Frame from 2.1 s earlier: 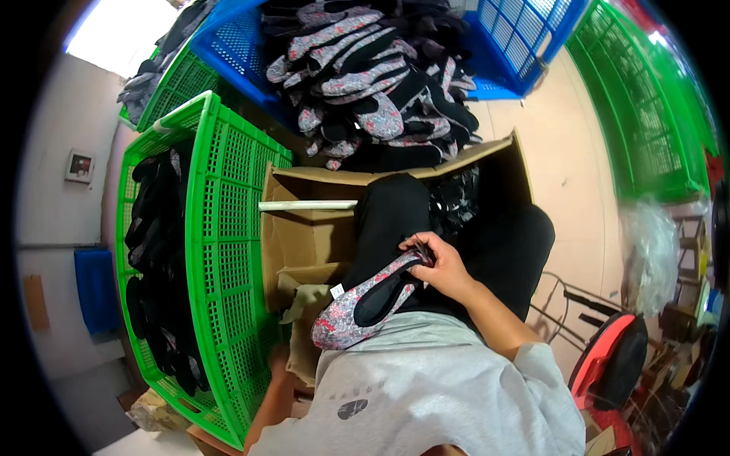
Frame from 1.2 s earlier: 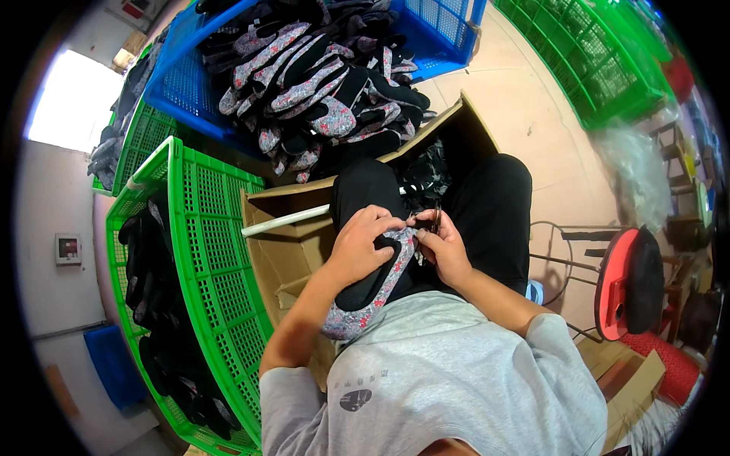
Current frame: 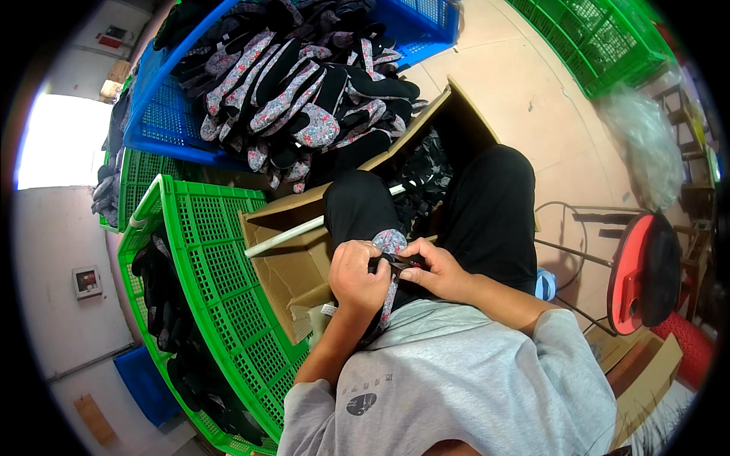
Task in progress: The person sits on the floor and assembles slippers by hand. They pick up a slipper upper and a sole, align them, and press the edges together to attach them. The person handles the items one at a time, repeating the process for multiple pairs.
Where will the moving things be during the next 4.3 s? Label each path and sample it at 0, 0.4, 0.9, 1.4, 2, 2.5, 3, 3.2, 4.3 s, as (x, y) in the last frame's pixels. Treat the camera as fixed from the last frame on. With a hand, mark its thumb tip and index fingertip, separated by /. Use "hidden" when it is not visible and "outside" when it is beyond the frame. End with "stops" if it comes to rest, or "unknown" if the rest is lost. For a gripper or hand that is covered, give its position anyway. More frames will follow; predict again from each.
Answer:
floral and black slipper: (386, 285) (386, 286) (386, 283) (361, 272) (379, 260) (379, 276) (378, 306) (378, 306) (314, 245)
small dark scissors: (408, 261) (408, 262) (436, 222) (394, 229) (395, 198) (397, 222) hidden hidden (413, 233)
left hand: (378, 260)/(376, 256) (379, 260)/(377, 257) (376, 261)/(377, 254) (343, 233)/(344, 222) (354, 225)/(350, 188) (355, 246)/(357, 220) (375, 300)/(375, 290) (356, 301)/(384, 291) (286, 262)/(287, 237)
right hand: (403, 275)/(402, 259) (402, 274)/(401, 258) (428, 226)/(429, 222) (386, 264)/(381, 214) (394, 214)/(379, 180) (394, 231)/(380, 217) (408, 277)/(384, 277) (397, 279)/(379, 274) (400, 249)/(389, 239)

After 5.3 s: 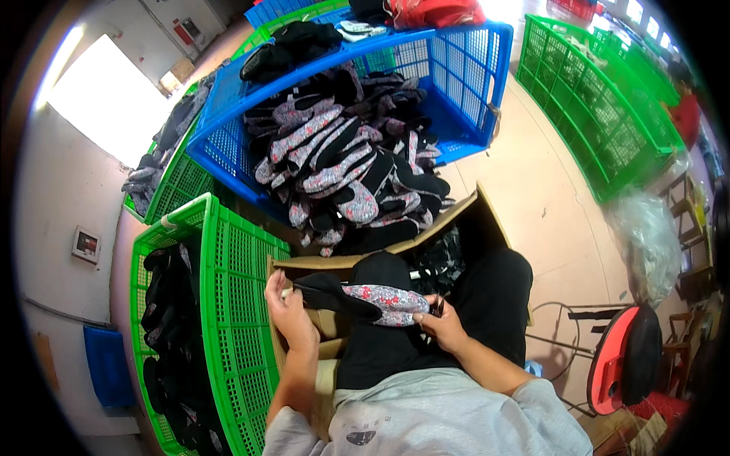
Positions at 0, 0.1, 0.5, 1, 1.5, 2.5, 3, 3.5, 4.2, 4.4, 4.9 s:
floral and black slipper: (363, 301) (367, 295) (364, 295) (366, 304) (366, 306) (355, 303) (362, 307) (357, 303) (359, 307) (393, 285) (433, 309)
small dark scissors: (437, 308) (438, 305) (431, 306) (425, 310) (422, 313) (417, 310) (421, 313) (422, 312) (424, 307) hidden hidden
large blue plastic crate: (351, 117) (351, 117) (351, 117) (360, 111) (362, 109) (363, 114) (370, 113) (354, 127) stops
left hand: (299, 289)/(281, 271) (309, 254)/(299, 233) (326, 95)/(323, 65) (346, 68)/(346, 50) (341, 63)/(347, 55) (324, 79)/(335, 64) (340, 70)/(349, 57) (343, 111)/(349, 90) (374, 326)/(366, 318) (408, 312)/(398, 300) (422, 313)/(430, 310)
right hand: (416, 316)/(416, 305) (417, 312)/(418, 303) (411, 314)/(414, 305) (406, 318)/(407, 310) (402, 319)/(402, 311) (398, 318)/(398, 309) (401, 320)/(401, 312) (402, 320)/(403, 312) (409, 314)/(404, 300) (447, 304)/(451, 280) (451, 337)/(455, 318)

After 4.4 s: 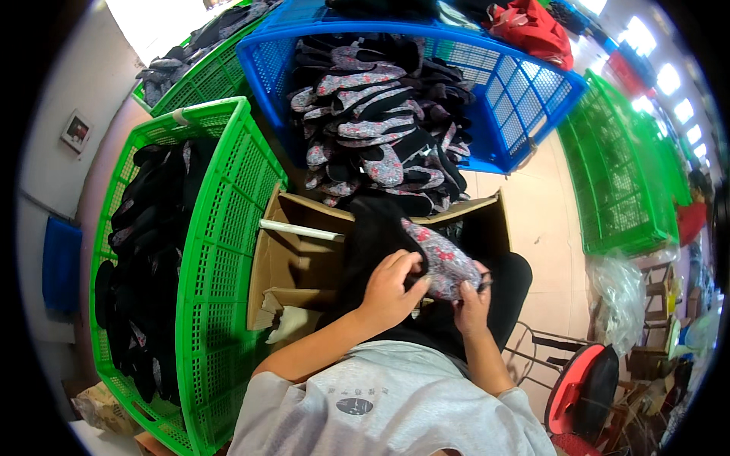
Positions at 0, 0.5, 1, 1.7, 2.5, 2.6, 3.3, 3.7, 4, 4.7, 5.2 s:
floral and black slipper: (416, 249) (442, 285) (411, 279) (414, 283) (424, 311) (423, 315) (410, 286) (408, 282) (409, 280) (396, 292) (390, 286)
left hand: (428, 279)/(421, 264) (431, 285)/(437, 285) (396, 280)/(394, 280) (397, 277)/(395, 281) (389, 310)/(390, 274) (395, 326)/(404, 284) (413, 304)/(409, 281) (411, 282)/(408, 277) (409, 280)/(406, 278) (403, 276)/(402, 274) (336, 289)/(334, 273)
right hand: (461, 283)/(466, 263) (452, 317)/(461, 299) (407, 314)/(411, 297) (405, 322)/(413, 303) (458, 326)/(460, 305) (457, 327)/(458, 306) (426, 289)/(421, 292) (415, 286)/(412, 291) (413, 285)/(411, 292) (409, 286)/(411, 293) (419, 281)/(422, 288)

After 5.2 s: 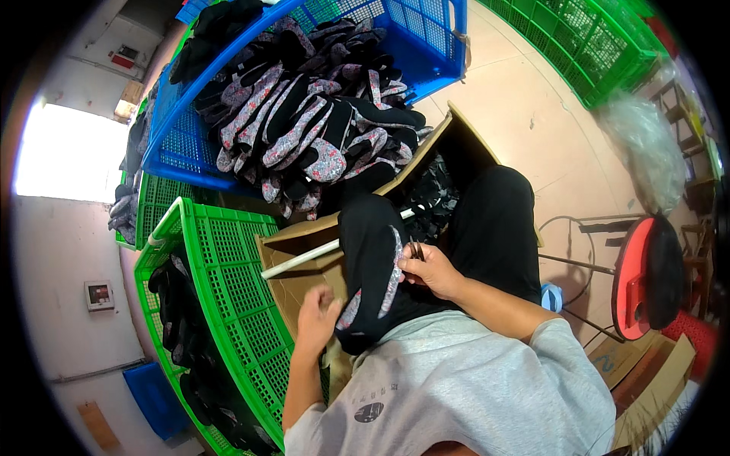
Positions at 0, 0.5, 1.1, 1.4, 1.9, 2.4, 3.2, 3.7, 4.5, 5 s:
floral and black slipper: (372, 282) (378, 281) (388, 259) (387, 247) (367, 194) (219, 125) (130, 85) (183, 43) stops
small dark scissors: (416, 251) (420, 248) (428, 236) (428, 215) (427, 171) (432, 164) (431, 171) (433, 165) (431, 169) (429, 171)
left hand: (337, 304)/(329, 291) (354, 327)/(365, 315) (366, 297)/(368, 293) (348, 277)/(367, 268) (350, 263)/(350, 244) (218, 188)/(221, 171) (137, 105)/(134, 101) (194, 54)/(181, 43) (202, 53)/(187, 40) (316, 158)/(314, 140)
right hand: (398, 261)/(405, 265) (402, 255)/(406, 260) (407, 246)/(406, 237) (412, 227)/(412, 224) (414, 172)/(406, 168) (418, 175)/(414, 170) (419, 181)/(415, 174) (420, 178)/(416, 172) (417, 181)/(415, 174) (416, 183)/(411, 176)

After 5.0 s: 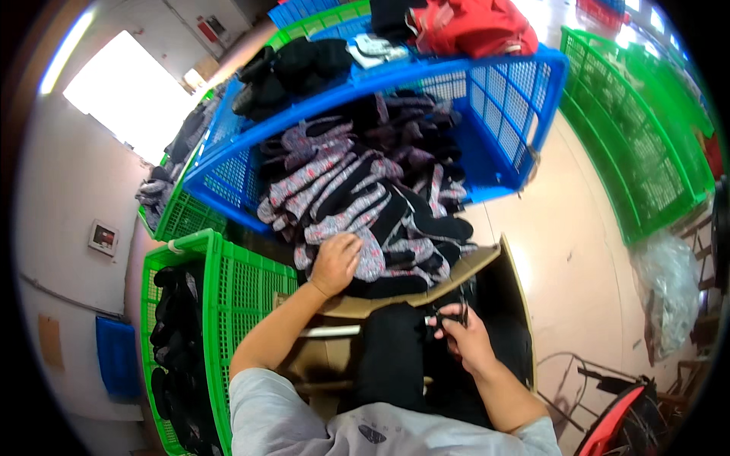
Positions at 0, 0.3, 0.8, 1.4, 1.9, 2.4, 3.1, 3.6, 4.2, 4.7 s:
floral and black slipper: (362, 254) (362, 254) (356, 260) (328, 328) (373, 370) (373, 373) (360, 403) (373, 408) (364, 419) (371, 419)
small dark scissors: (462, 313) (459, 317) (451, 319) (451, 344) (458, 360) (454, 361) (448, 363) (437, 364) (428, 378) (432, 389)
left hand: (358, 254)/(363, 236) (381, 291)/(381, 265) (363, 285)/(360, 260) (295, 344)/(296, 331) (319, 375)/(339, 371) (350, 386)/(343, 369) (328, 417)/(328, 412) (340, 425)/(338, 427) (394, 404)/(403, 391) (397, 402)/(402, 387)
right hand: (446, 321)/(444, 312) (442, 324)/(440, 315) (436, 327)/(434, 318) (438, 344)/(436, 338) (443, 362)/(439, 351) (429, 370)/(422, 369) (436, 371)/(428, 359) (421, 373)/(418, 362) (411, 385)/(413, 377) (411, 396)/(417, 393)

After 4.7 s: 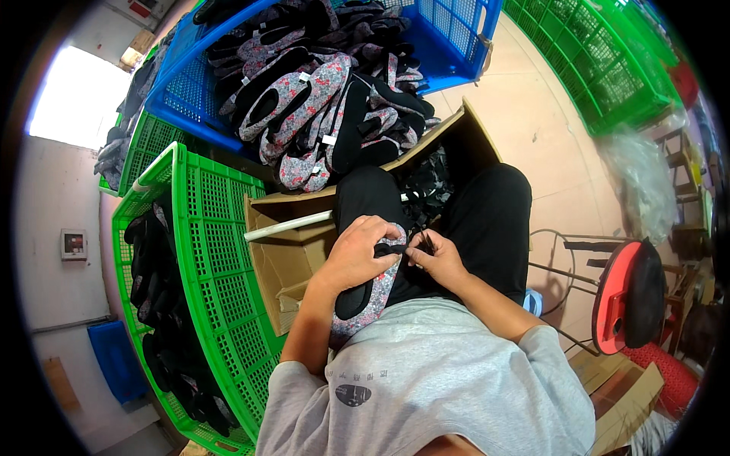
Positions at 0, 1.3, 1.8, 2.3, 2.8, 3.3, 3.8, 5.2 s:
small dark scissors: (425, 243) (413, 255) (416, 241) (435, 227) (416, 235) (424, 213) (430, 212) (404, 237)
left hand: (392, 257)/(395, 237) (389, 253)/(388, 245) (384, 248)/(382, 240) (376, 226)/(373, 226) (383, 221)/(382, 226) (394, 231)/(391, 234) (392, 224)/(390, 227) (396, 219)/(397, 225)
right hand: (406, 254)/(411, 251) (402, 262)/(406, 258) (409, 239)/(406, 252) (426, 228)/(405, 238) (395, 242)/(395, 236) (403, 219)/(404, 218) (433, 208)/(426, 213) (405, 238)/(408, 245)

